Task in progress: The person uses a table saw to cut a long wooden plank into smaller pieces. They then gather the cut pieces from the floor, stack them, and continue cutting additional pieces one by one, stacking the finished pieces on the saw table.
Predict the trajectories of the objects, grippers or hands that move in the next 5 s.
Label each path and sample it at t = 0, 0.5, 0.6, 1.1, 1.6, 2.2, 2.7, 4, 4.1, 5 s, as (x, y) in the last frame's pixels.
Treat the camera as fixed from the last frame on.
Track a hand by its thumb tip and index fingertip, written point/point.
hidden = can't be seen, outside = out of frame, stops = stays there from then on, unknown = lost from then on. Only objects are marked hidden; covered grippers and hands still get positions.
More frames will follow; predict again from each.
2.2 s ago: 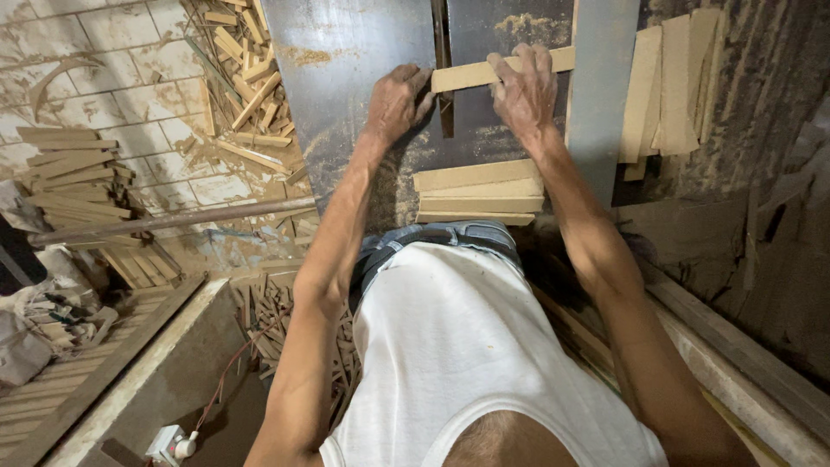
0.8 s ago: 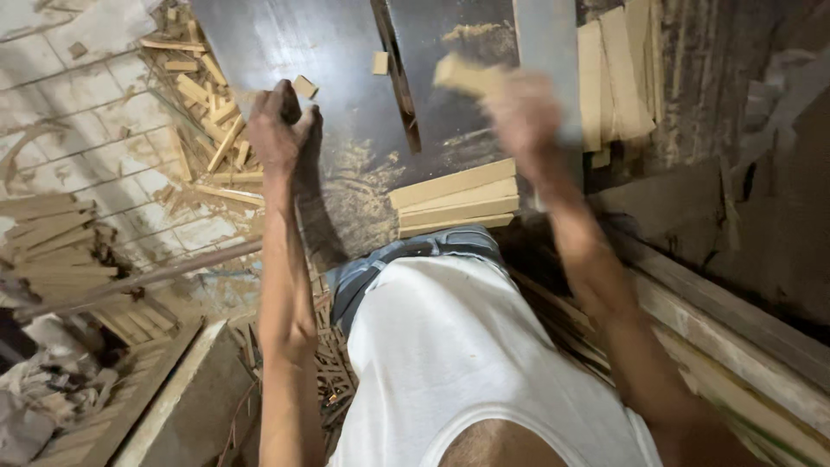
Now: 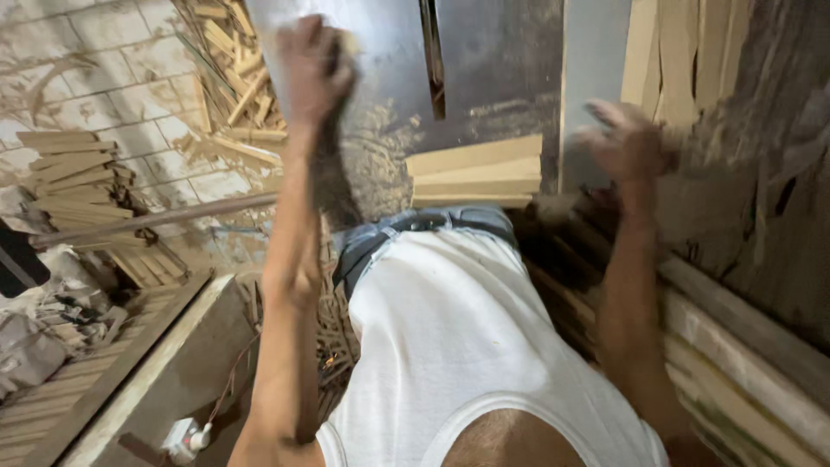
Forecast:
wooden strip: (473, 154) (478, 146) (476, 142) (479, 109) (494, 105) (497, 104) (495, 104) (490, 45) (491, 43) (501, 52)
left hand: (341, 63)/(334, 43) (407, 160)/(412, 160) (404, 157)/(408, 149) (412, 130)/(413, 109) (424, 133)/(421, 101) (431, 130)/(427, 100) (426, 130)/(422, 99) (417, 67)/(412, 40) (418, 64)/(412, 37) (381, 32)/(375, 24)
right hand: (578, 127)/(592, 99) (535, 151)/(530, 117) (537, 147)/(528, 115) (508, 115)/(504, 85) (501, 107)/(488, 90) (494, 113)/(489, 91) (478, 121)/(486, 91) (475, 65)/(479, 35) (474, 62)/(480, 32) (482, 52)/(482, 42)

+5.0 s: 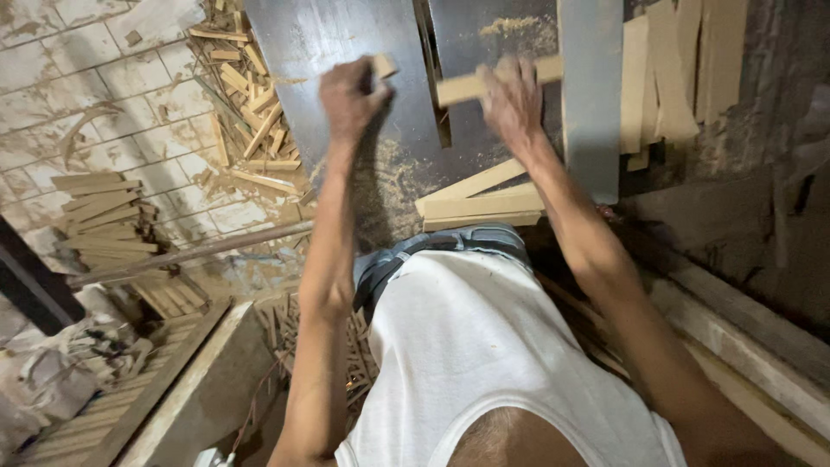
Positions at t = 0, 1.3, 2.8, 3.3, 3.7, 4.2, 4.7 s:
wooden strip: (501, 79) (677, 63) (677, 63) hidden hidden hidden hidden
wooden strip: (484, 205) (482, 190) (464, 143) (485, 138) (490, 129) (489, 128) (496, 129)
wooden strip: (475, 183) (475, 183) (467, 154) (487, 141) (494, 132) stops
left hand: (386, 70)/(379, 62) (433, 201)/(423, 175) (400, 160)/(400, 131) (420, 155)/(415, 135) (405, 163)/(399, 145) (415, 149)/(415, 140) (427, 160)/(436, 137)
right hand: (482, 79)/(481, 70) (539, 183)/(540, 162) (483, 141)/(465, 117) (503, 143)/(489, 120) (507, 122)/(491, 113) (507, 121)/(487, 111) (504, 131)/(491, 107)

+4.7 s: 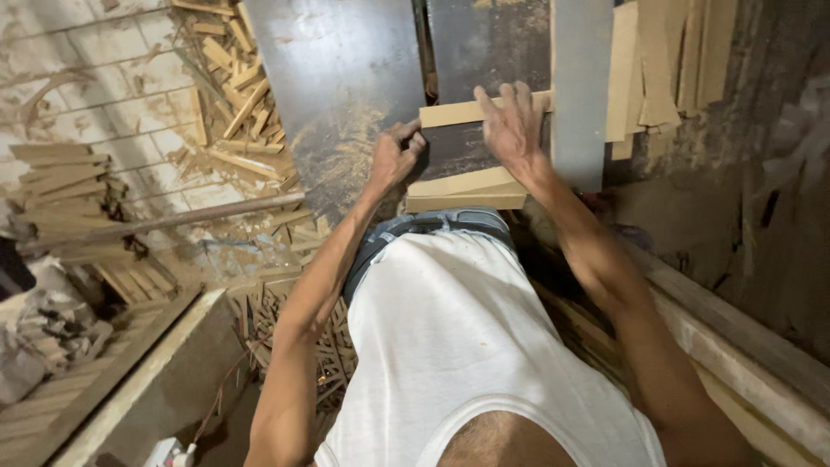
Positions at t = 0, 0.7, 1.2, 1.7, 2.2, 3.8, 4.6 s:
wooden strip: (485, 109) (489, 110) (485, 83) (483, 58) (485, 46) (683, 88) (668, 58)
wooden strip: (485, 113) (490, 112) (486, 86) (482, 63) (484, 52) (681, 89) hidden
wooden strip: hidden hidden hidden hidden hidden (472, 206) (454, 183)
left hand: (413, 143)/(423, 119) (426, 127)/(422, 107) (426, 98)/(415, 80) (420, 75)/(409, 54) (415, 68)/(408, 44) (397, 186)/(395, 155) (405, 191)/(395, 161)
right hand: (492, 118)/(480, 92) (483, 126)/(481, 101) (476, 94)/(474, 76) (474, 72)/(470, 50) (479, 61)/(472, 39) (626, 90)/(661, 47) (484, 183)/(480, 155)

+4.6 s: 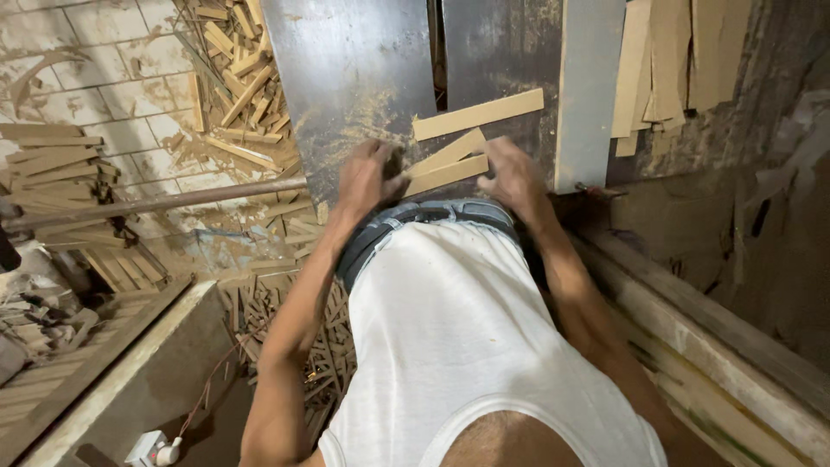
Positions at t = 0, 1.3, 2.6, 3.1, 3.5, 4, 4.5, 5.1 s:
wooden strip: (479, 114) (477, 119) (505, 98) (498, 82) (497, 53) (495, 39) (493, 30) (503, 14)
wooden strip: (454, 173) (477, 141) (477, 148) stops
left hand: (404, 179)/(396, 149) (385, 129)/(386, 110) (429, 123)/(429, 101) (423, 106)/(417, 84) (422, 80)/(416, 56) (424, 66)/(415, 43) (419, 61)/(413, 33) (419, 38)/(410, 3)
right hand: (484, 174)/(481, 146) (518, 109)/(517, 103) (490, 112)/(484, 92) (487, 92)/(482, 77) (484, 68)/(480, 48) (486, 56)/(480, 36) (486, 50)/(480, 29) (486, 28)/(481, 8)

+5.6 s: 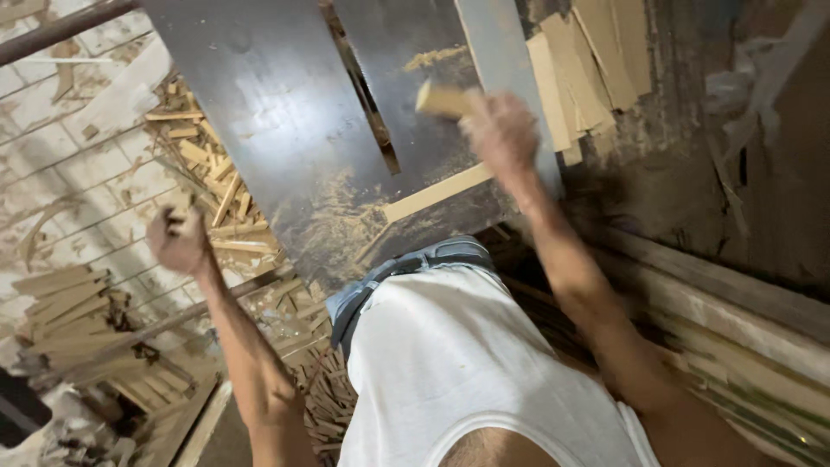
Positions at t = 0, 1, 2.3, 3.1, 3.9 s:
wooden strip: (473, 106) (590, 59) hidden hidden hidden
wooden strip: (440, 191) (432, 170) (425, 112) (420, 96) (563, 72)
small wooden offcut: hidden hidden hidden (367, 120) (283, 151)
left hand: (193, 201)/(174, 202) (377, 204)/(370, 194) (365, 146)/(351, 129) (369, 125)/(357, 107) (288, 146)/(269, 140)
right hand: (472, 118)/(480, 96) (440, 171)/(436, 151) (414, 132)/(420, 100) (409, 116)/(414, 84) (552, 93)/(566, 78)

